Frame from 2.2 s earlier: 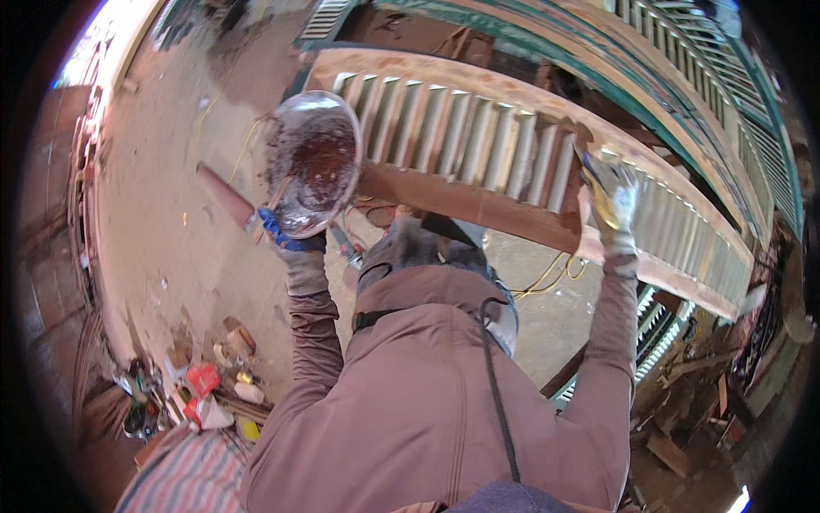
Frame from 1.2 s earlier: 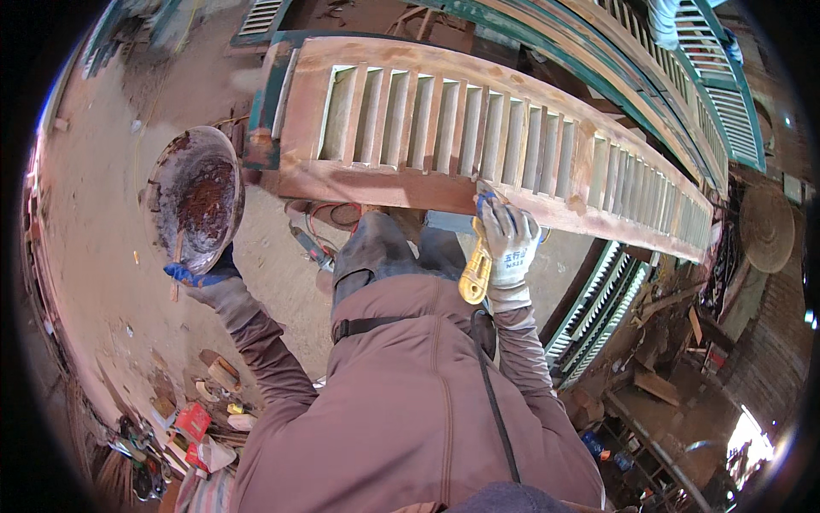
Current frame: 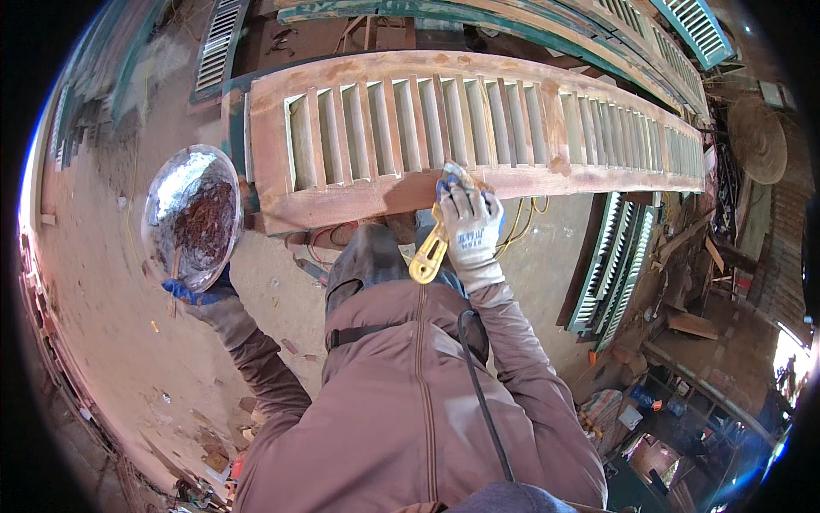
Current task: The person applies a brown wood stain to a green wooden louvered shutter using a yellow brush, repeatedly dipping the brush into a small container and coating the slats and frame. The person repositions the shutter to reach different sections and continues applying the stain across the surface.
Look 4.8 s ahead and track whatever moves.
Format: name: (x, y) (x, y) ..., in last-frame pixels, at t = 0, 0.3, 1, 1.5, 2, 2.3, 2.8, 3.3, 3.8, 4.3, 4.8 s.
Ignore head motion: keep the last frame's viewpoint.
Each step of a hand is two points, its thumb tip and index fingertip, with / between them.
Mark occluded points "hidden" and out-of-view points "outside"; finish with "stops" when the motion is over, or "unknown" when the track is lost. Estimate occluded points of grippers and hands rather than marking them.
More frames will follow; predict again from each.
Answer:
metal bowl of brown paste: (192, 219) (196, 217) (199, 208) (199, 219) (201, 248) (210, 251) (214, 262) (238, 252) (333, 183) (353, 183) (285, 242)
yellow-handled scraper: (436, 233) (459, 240) (454, 245) (471, 240) (455, 155) (475, 140) (459, 131) (477, 128) (383, 152) (430, 151) (513, 118)
left hand: (174, 274)/(180, 254) (201, 256)/(181, 256) (156, 274)/(176, 228) (175, 278)/(172, 258) (217, 283)/(188, 291) (219, 298)/(193, 302) (222, 318)/(196, 325) (236, 318)/(216, 304) (298, 251)/(267, 217) (309, 242)/(285, 196) (286, 311)/(250, 309)
right hand: (445, 212)/(444, 196) (456, 206)/(461, 194) (452, 219)/(449, 205) (462, 215)/(459, 201) (458, 132)/(447, 117) (462, 114)/(460, 104) (458, 107)/(446, 96) (465, 116)/(449, 98) (353, 165)/(348, 149) (403, 173)/(393, 156) (486, 98)/(474, 80)

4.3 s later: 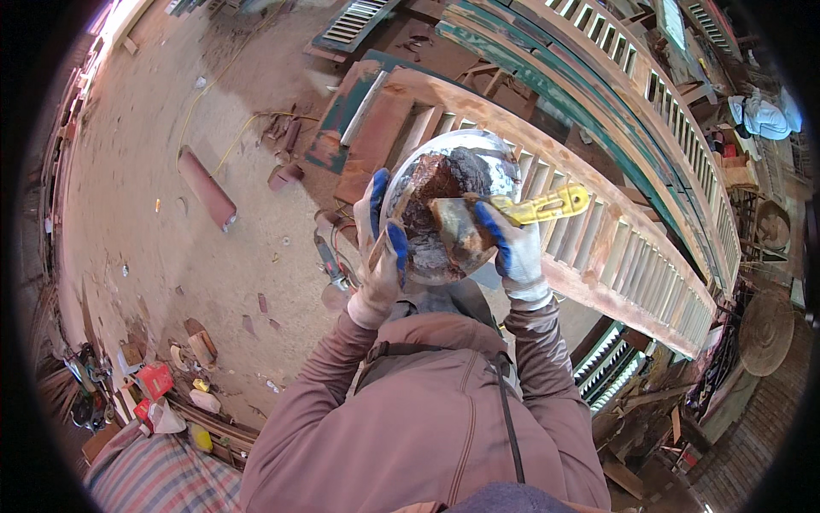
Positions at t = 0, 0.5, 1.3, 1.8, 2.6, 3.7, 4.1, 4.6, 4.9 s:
metal bowl of brown paste: (446, 203) (341, 213) (327, 221) (312, 232) (303, 245) (289, 240) (277, 210) (293, 175) (299, 159)
yellow-handled scraper: (510, 214) (578, 223) (563, 213) (550, 249) (537, 190) (472, 287) (456, 293) (443, 290) (434, 295)
left hand: (388, 226)/(381, 177) (308, 270)/(274, 248) (305, 278)/(260, 262) (284, 286)/(250, 274) (279, 296)/(243, 287) (245, 296)/(249, 272) (242, 255)/(223, 242) (236, 211)/(239, 189) (245, 192)/(238, 169)
right hand: (480, 218)/(479, 201) (566, 196)/(566, 176) (550, 191)/(548, 175) (542, 227)/(537, 214) (526, 169)/(521, 152) (455, 265)/(454, 244) (453, 266)/(453, 247) (443, 265)/(445, 248) (440, 270)/(442, 252)

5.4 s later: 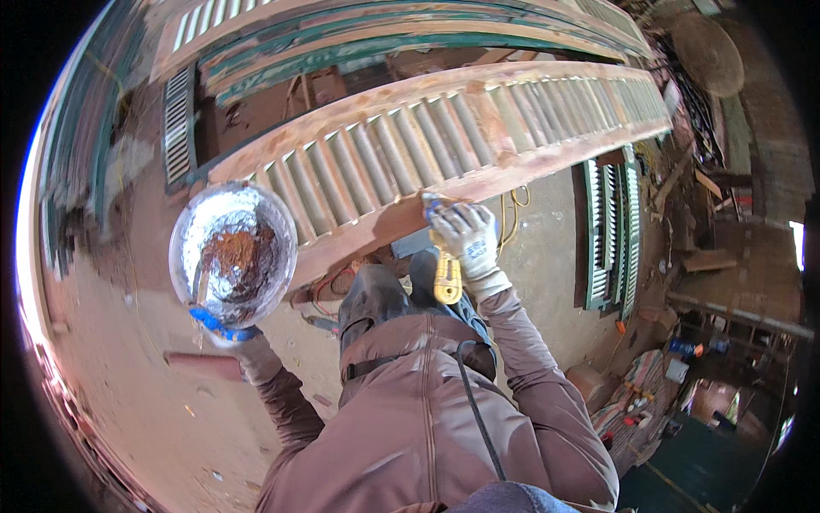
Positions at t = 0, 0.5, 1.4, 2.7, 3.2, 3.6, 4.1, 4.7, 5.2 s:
metal bowl of brown paste: (233, 254) (377, 208) (401, 193) (377, 147) (395, 127) (380, 137) (381, 140) (387, 150) (390, 168)
yellow-handled scraper: (445, 256) (508, 253) (578, 222) (526, 233) (565, 195) (571, 200) (594, 181) (575, 163) (567, 155)
left hand: (207, 318)/(190, 302) (312, 252)/(311, 229) (366, 233)/(346, 212) (318, 179)/(318, 156) (357, 156)/(353, 140) (359, 174)/(335, 161) (347, 167)/(343, 153) (358, 180)/(344, 169) (379, 208)/(341, 203)
right hand: (437, 236)/(431, 217) (478, 239)/(481, 219) (560, 206)/(568, 189) (516, 224)/(521, 203) (562, 178)/(560, 160) (563, 184)/(557, 168) (579, 174)/(575, 157) (560, 153)/(553, 136) (548, 146)/(541, 130)

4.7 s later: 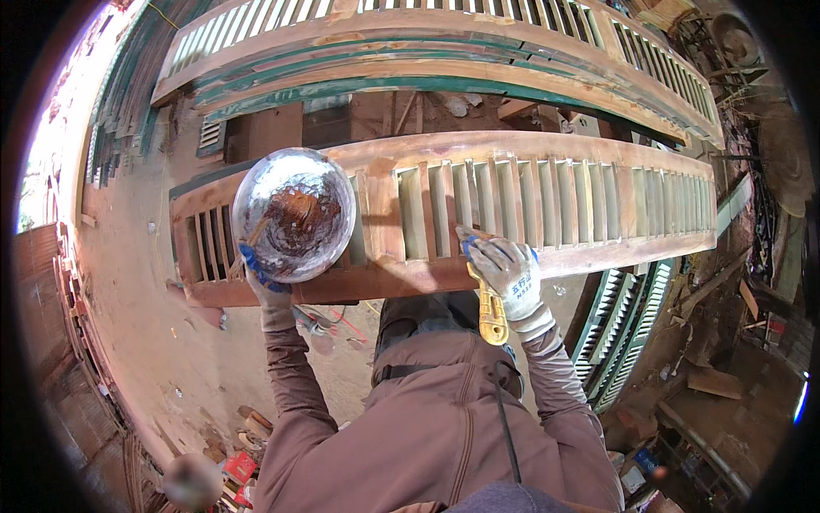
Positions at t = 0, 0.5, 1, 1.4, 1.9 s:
metal bowl of brown paste: (293, 215) (300, 230) (306, 239) stops
yellow-handled scraper: (487, 292) (481, 278) (470, 276) (481, 249) (465, 233)
left hand: (243, 249)/(251, 227) (266, 271)/(246, 255) (268, 280)/(246, 264) (251, 282)/(249, 272) (262, 284)/(246, 271)
right hand: (475, 271)/(469, 249) (468, 256)/(459, 235) (459, 254)/(453, 236) (469, 222)/(461, 208) (445, 207)/(431, 193)

